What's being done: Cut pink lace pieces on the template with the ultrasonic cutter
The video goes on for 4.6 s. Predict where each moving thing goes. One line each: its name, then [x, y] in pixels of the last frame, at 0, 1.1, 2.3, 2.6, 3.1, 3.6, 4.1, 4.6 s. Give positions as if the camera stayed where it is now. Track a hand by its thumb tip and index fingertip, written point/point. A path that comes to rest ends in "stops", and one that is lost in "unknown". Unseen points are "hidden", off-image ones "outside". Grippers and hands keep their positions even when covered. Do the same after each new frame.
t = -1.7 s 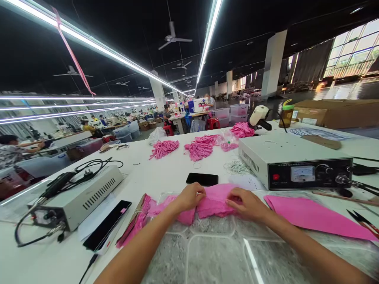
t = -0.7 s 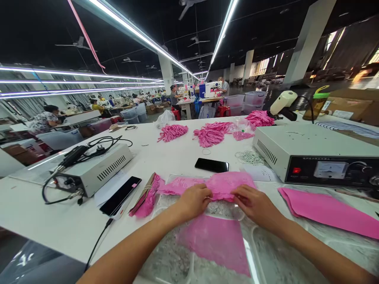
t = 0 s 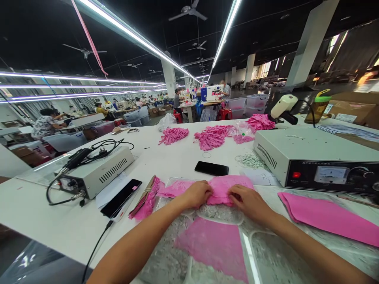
sheer pink lace piece: [226, 189] [227, 189] [354, 276] outside stops
left hand: [216, 197]/[215, 190] [223, 182]/[220, 176] [282, 277]/[288, 281] [231, 254]/[246, 246] [265, 227]/[270, 227] [303, 210]/[299, 204] [301, 208]/[294, 201] [304, 197]/[299, 198]
right hand: [232, 195]/[228, 199] [226, 188]/[228, 184] outside outside [350, 237]/[332, 223] [338, 229]/[321, 218] [342, 225]/[325, 218] [344, 218]/[331, 217]

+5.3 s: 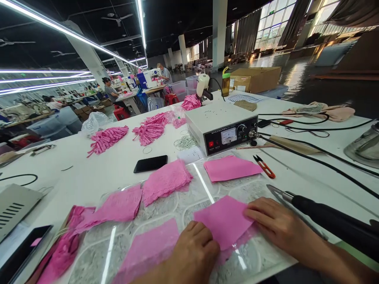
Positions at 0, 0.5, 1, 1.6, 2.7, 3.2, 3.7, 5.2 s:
plain pink fabric panel: [225, 220] [228, 219] [240, 215] [220, 219] [239, 220] stops
plain pink fabric panel: hidden hidden hidden hidden [160, 248] [157, 261] [163, 240] [163, 240]
black handheld ultrasonic cutter: [335, 222] [335, 222] [335, 222] [335, 222] hidden hidden hidden outside
left hand: [215, 244]/[215, 254] [215, 240]/[218, 249] [251, 232]/[239, 223] [249, 216]/[252, 221] [127, 273]/[123, 280] outside outside/[129, 276] [239, 236]/[248, 217]
right hand: [255, 215]/[243, 217] [268, 214]/[256, 211] [272, 214]/[261, 212] [275, 213]/[259, 204] [182, 252]/[170, 268] [176, 261]/[167, 279] [193, 255]/[178, 271] [319, 231]/[337, 210]

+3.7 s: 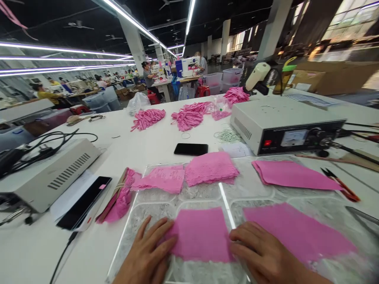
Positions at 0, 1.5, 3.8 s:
left hand: [159, 250]/[176, 237] [304, 245]/[317, 229] [329, 261]/[335, 243]
right hand: [248, 243]/[230, 252] outside unknown

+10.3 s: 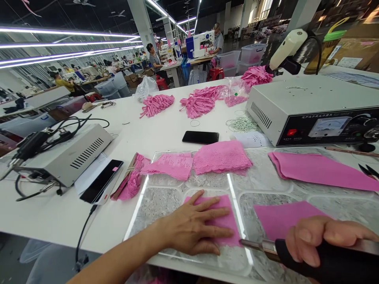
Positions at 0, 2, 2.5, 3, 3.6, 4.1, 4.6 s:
black handheld ultrasonic cutter: hidden hidden hidden hidden [190, 244] [194, 230] [185, 235]
left hand: [219, 255]/[230, 235] [176, 237]/[174, 235] [168, 232]/[182, 228] [162, 238]/[183, 227] [164, 237]/[183, 227] [151, 240]/[163, 241] [157, 242]/[170, 240]

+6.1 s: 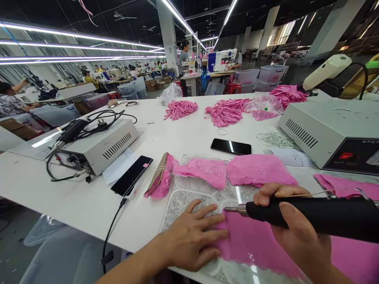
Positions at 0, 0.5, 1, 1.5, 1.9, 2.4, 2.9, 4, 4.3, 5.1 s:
black handheld ultrasonic cutter: [311, 215] [309, 218] [302, 220] [296, 221] [375, 215] [360, 217] [354, 214] outside outside outside
left hand: [222, 256]/[229, 235] [210, 264]/[219, 249] [209, 264]/[219, 252] [208, 262]/[218, 253] [208, 239]/[224, 228] [216, 238]/[231, 224] [213, 235]/[230, 224] [211, 230]/[230, 223] [209, 230]/[230, 224] [261, 233]/[275, 231]
right hand: [276, 201]/[282, 199] [281, 207]/[281, 201] [277, 206]/[278, 202] [271, 210]/[272, 208] [336, 196]/[335, 194] [320, 199]/[317, 196] [308, 196]/[308, 196] outside outside outside

